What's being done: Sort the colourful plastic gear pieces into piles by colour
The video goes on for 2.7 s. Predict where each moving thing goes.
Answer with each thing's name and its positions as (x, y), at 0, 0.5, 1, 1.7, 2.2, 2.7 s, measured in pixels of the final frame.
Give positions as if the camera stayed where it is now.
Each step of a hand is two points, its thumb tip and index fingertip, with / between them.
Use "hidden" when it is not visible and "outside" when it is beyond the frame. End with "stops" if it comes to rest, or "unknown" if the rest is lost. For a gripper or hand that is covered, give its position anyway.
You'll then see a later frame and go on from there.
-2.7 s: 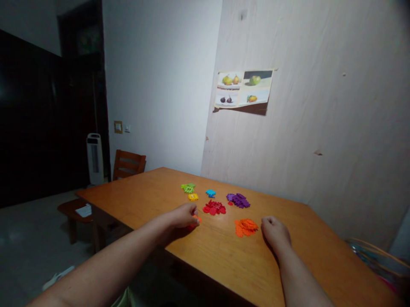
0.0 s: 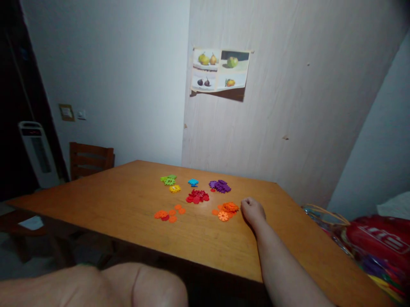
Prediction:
orange plastic gear: (181, 211) (181, 211) (181, 211) (181, 211) (183, 212) (230, 208)
right hand: (245, 203)/(243, 208) (248, 202)/(246, 207) (217, 216)/(216, 211) (186, 214)/(187, 212) (188, 215)/(189, 212) (231, 206)/(229, 208)

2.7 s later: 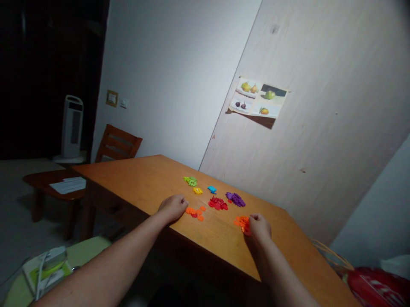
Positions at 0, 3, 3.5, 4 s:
orange plastic gear: (201, 218) (239, 221) hidden hidden
orange plastic gear: hidden (194, 213) (192, 211) (212, 210)
right hand: (249, 219)/(246, 221) (240, 220)/(241, 221) (192, 214)/(195, 210) (214, 208)/(214, 216)

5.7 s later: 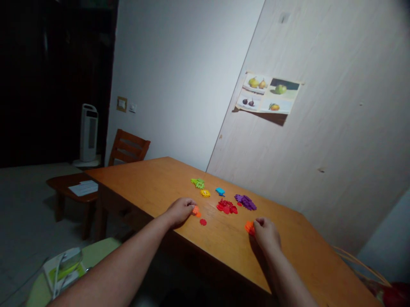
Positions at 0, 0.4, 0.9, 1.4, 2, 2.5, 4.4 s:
orange plastic gear: (195, 210) (196, 211) (216, 211) hidden hidden hidden hidden
orange plastic gear: (199, 214) (199, 214) (199, 214) (199, 214) (197, 213) (218, 210) hidden

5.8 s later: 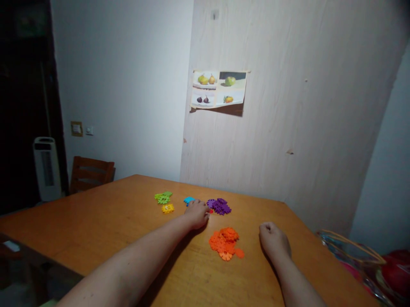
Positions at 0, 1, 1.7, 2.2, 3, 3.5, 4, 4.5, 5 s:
left hand: (210, 216)/(208, 216) (211, 220)/(208, 220) (210, 221)/(206, 219) (201, 209)/(201, 210) (202, 225)/(199, 219) (199, 215)/(200, 211) (190, 207)/(190, 209) (175, 211)/(176, 209) (190, 207)/(193, 204)
right hand: (263, 227)/(261, 232) (264, 227)/(261, 233) (263, 227)/(261, 233) (263, 227)/(261, 232) (262, 229)/(262, 236) (263, 230)/(263, 236) (262, 228)/(264, 235) (263, 229)/(264, 237) (237, 229)/(237, 224)

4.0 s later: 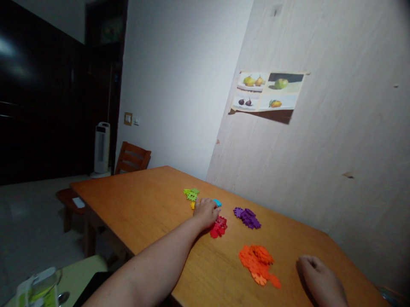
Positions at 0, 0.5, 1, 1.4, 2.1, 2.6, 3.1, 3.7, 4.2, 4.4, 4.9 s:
left hand: (218, 210)/(217, 211) (202, 209)/(202, 207) (219, 209)/(222, 207) (243, 244)/(246, 240) (248, 263)/(251, 250) (249, 269)/(253, 250) (244, 237)/(243, 237) (242, 205)/(239, 215) (249, 217)/(248, 224) stops
right hand: (300, 256)/(299, 264) (301, 258)/(299, 266) (271, 249)/(269, 242) (260, 258)/(256, 244) (266, 250)/(263, 246) (262, 255)/(259, 252) (280, 251)/(281, 260) (282, 253)/(280, 259) (269, 239)/(271, 241) (259, 229)/(262, 220) (260, 225)/(261, 218)

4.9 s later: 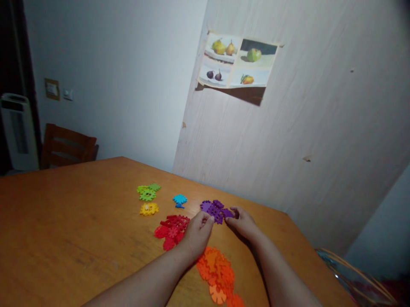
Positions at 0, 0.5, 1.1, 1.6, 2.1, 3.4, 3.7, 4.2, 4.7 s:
purple plastic gear: (228, 214) (242, 217) stops
purple plastic gear: hidden (216, 212) (217, 214) (233, 215) (245, 215) hidden hidden hidden hidden
purple plastic gear: hidden hidden hidden (218, 219) (218, 219) hidden (246, 216) stops
right hand: (228, 219)/(229, 209) (237, 214)/(244, 220) (216, 221)/(216, 211) unknown

